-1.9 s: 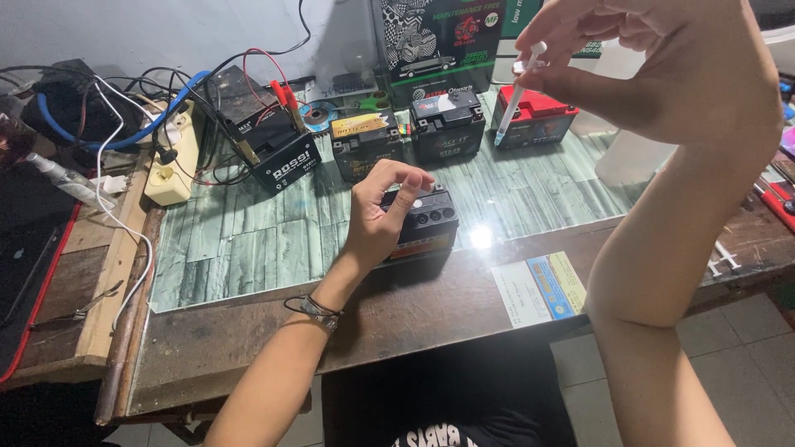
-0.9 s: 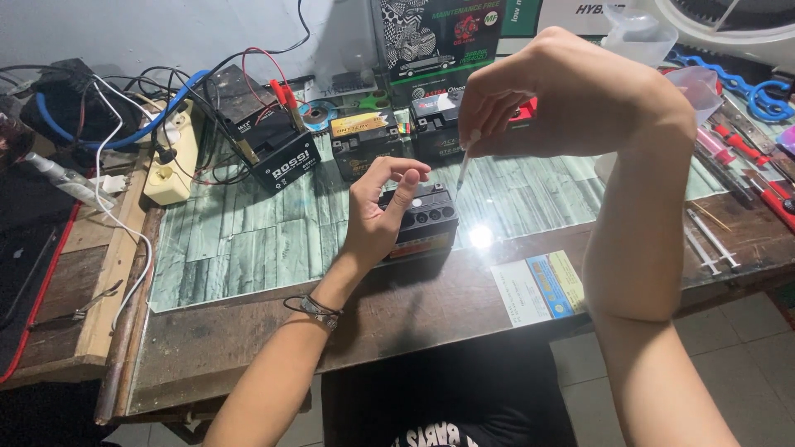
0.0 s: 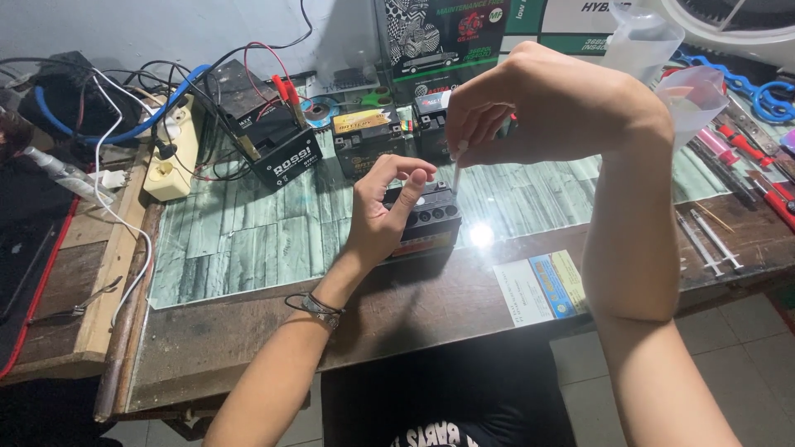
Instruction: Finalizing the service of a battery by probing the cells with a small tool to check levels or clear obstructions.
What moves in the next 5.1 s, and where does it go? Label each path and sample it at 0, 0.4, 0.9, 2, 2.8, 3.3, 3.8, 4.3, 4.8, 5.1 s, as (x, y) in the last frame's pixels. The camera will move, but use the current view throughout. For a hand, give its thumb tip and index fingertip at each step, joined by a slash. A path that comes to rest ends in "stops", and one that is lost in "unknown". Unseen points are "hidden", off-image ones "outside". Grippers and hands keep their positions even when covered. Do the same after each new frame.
small clear syringe with white plunger and blue tip: (457, 171) (456, 171) (455, 177) (456, 189) stops
left hand: (423, 176)/(434, 177) (424, 175)/(435, 177) (433, 182)/(436, 178) (455, 209)/(454, 197) stops
right hand: (470, 154)/(460, 157) (468, 154)/(459, 153) (458, 166)/(459, 161) (471, 167)/(473, 173) (477, 162)/(473, 171) (462, 167)/(461, 174) (466, 160)/(467, 171) (469, 156)/(470, 174) (467, 157)/(470, 170) (461, 162)/(460, 167)

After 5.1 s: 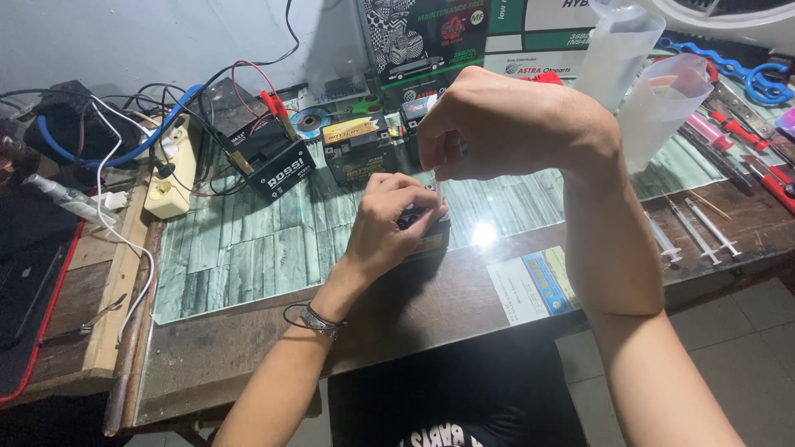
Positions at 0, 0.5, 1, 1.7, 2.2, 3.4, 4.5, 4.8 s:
small clear syringe with white plunger and blue tip: (439, 190) (438, 190) (437, 190) (437, 188) (439, 185) (440, 181) (440, 173) (439, 172)
right hand: (440, 165)/(440, 170) (453, 158)/(442, 167) (447, 152)/(443, 162) (442, 151)/(440, 156) (437, 157)/(440, 144) (444, 132)/(439, 122) (442, 120)/(439, 104) (443, 118)/(437, 99)

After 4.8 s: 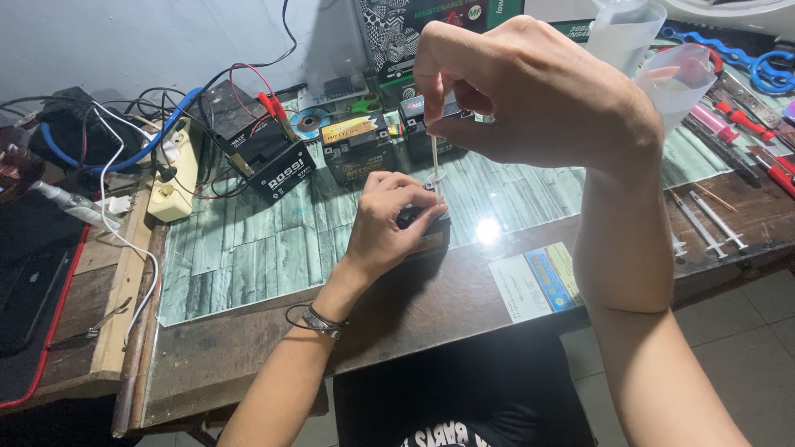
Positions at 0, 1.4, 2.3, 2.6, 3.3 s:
small clear syringe with white plunger and blue tip: (436, 170) (395, 151) (367, 154) stops
left hand: (444, 210)/(437, 204) (433, 197)/(421, 191) (419, 189)/(404, 180) stops
right hand: (437, 116)/(430, 97) (406, 170)/(349, 89) (364, 180)/(301, 109) (355, 190)/(291, 112) (351, 178)/(294, 101)

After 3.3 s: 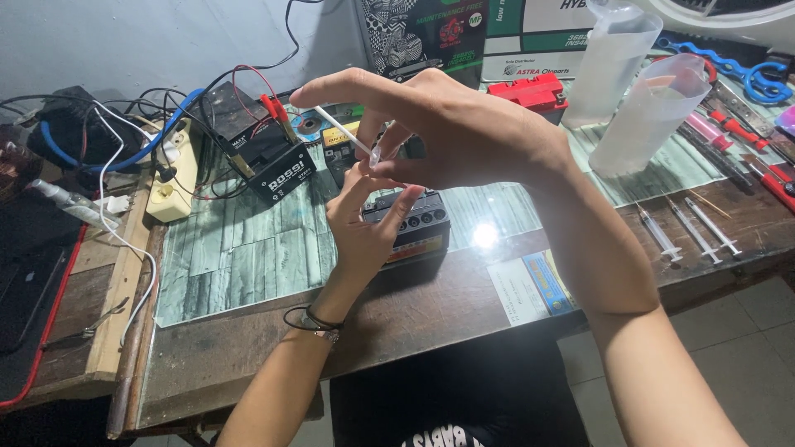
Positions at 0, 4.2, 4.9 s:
left hand: (418, 192)/(402, 185) (405, 180)/(424, 177) (406, 180)/(423, 177)

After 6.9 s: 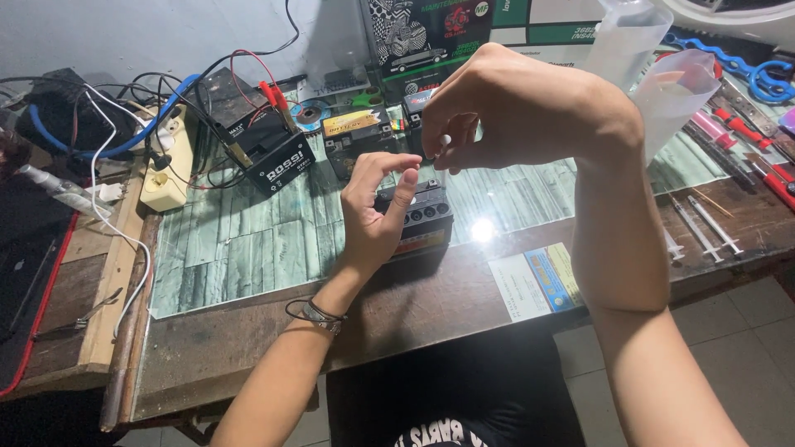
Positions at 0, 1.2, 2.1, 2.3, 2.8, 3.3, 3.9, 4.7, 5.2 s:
small clear syringe with white plunger and blue tip: (442, 153) (445, 151) (437, 162) (438, 176) (443, 180) stops
left hand: (412, 174)/(418, 166) (431, 185)/(427, 176) (438, 187)/(431, 182) (444, 193)/(435, 183) (445, 200)/(442, 192) stops
right hand: (444, 159)/(439, 161) (443, 163)/(445, 157) (443, 168)/(441, 166) (437, 179)/(441, 178) (458, 163)/(447, 182) (452, 164)/(455, 175) (451, 165)/(451, 172) (454, 143)/(457, 161) (453, 146)/(454, 160)

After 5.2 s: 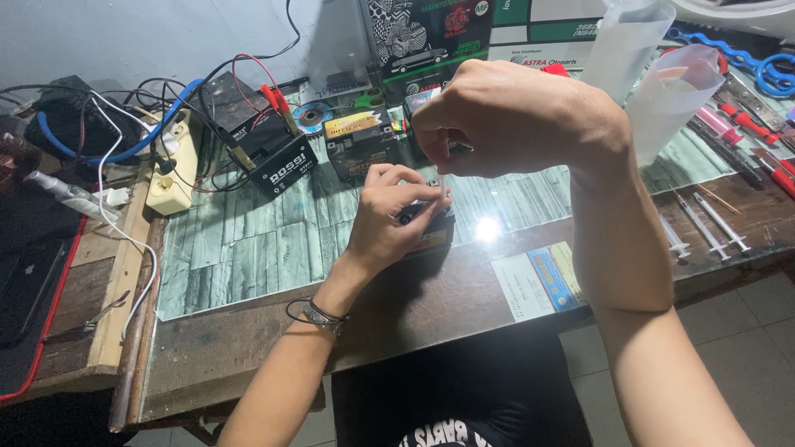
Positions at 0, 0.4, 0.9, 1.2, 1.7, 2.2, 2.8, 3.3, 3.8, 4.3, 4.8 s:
small clear syringe with white plunger and blue tip: (442, 184) (442, 183) (443, 181) (443, 178) (443, 175) (444, 172) (445, 169) (445, 164) (444, 167) (400, 147) (388, 147)
left hand: (448, 203)/(444, 196) (448, 203)/(444, 196) (449, 204)/(445, 195) (449, 205)/(445, 196) (449, 204)/(445, 195) (449, 205)/(445, 195) (449, 205)/(445, 195) (450, 205)/(446, 196) (450, 205)/(444, 196) (437, 191)/(431, 187) (429, 188)/(418, 183)
right hand: (451, 146)/(453, 160) (447, 145)/(453, 150) (444, 141)/(447, 142) (448, 135)/(445, 140) (441, 125)/(443, 125) (438, 120)/(443, 116) (440, 114)/(448, 105) (437, 115)/(448, 93) (438, 123)/(441, 102) (431, 170)/(392, 90) (386, 181)/(327, 79)

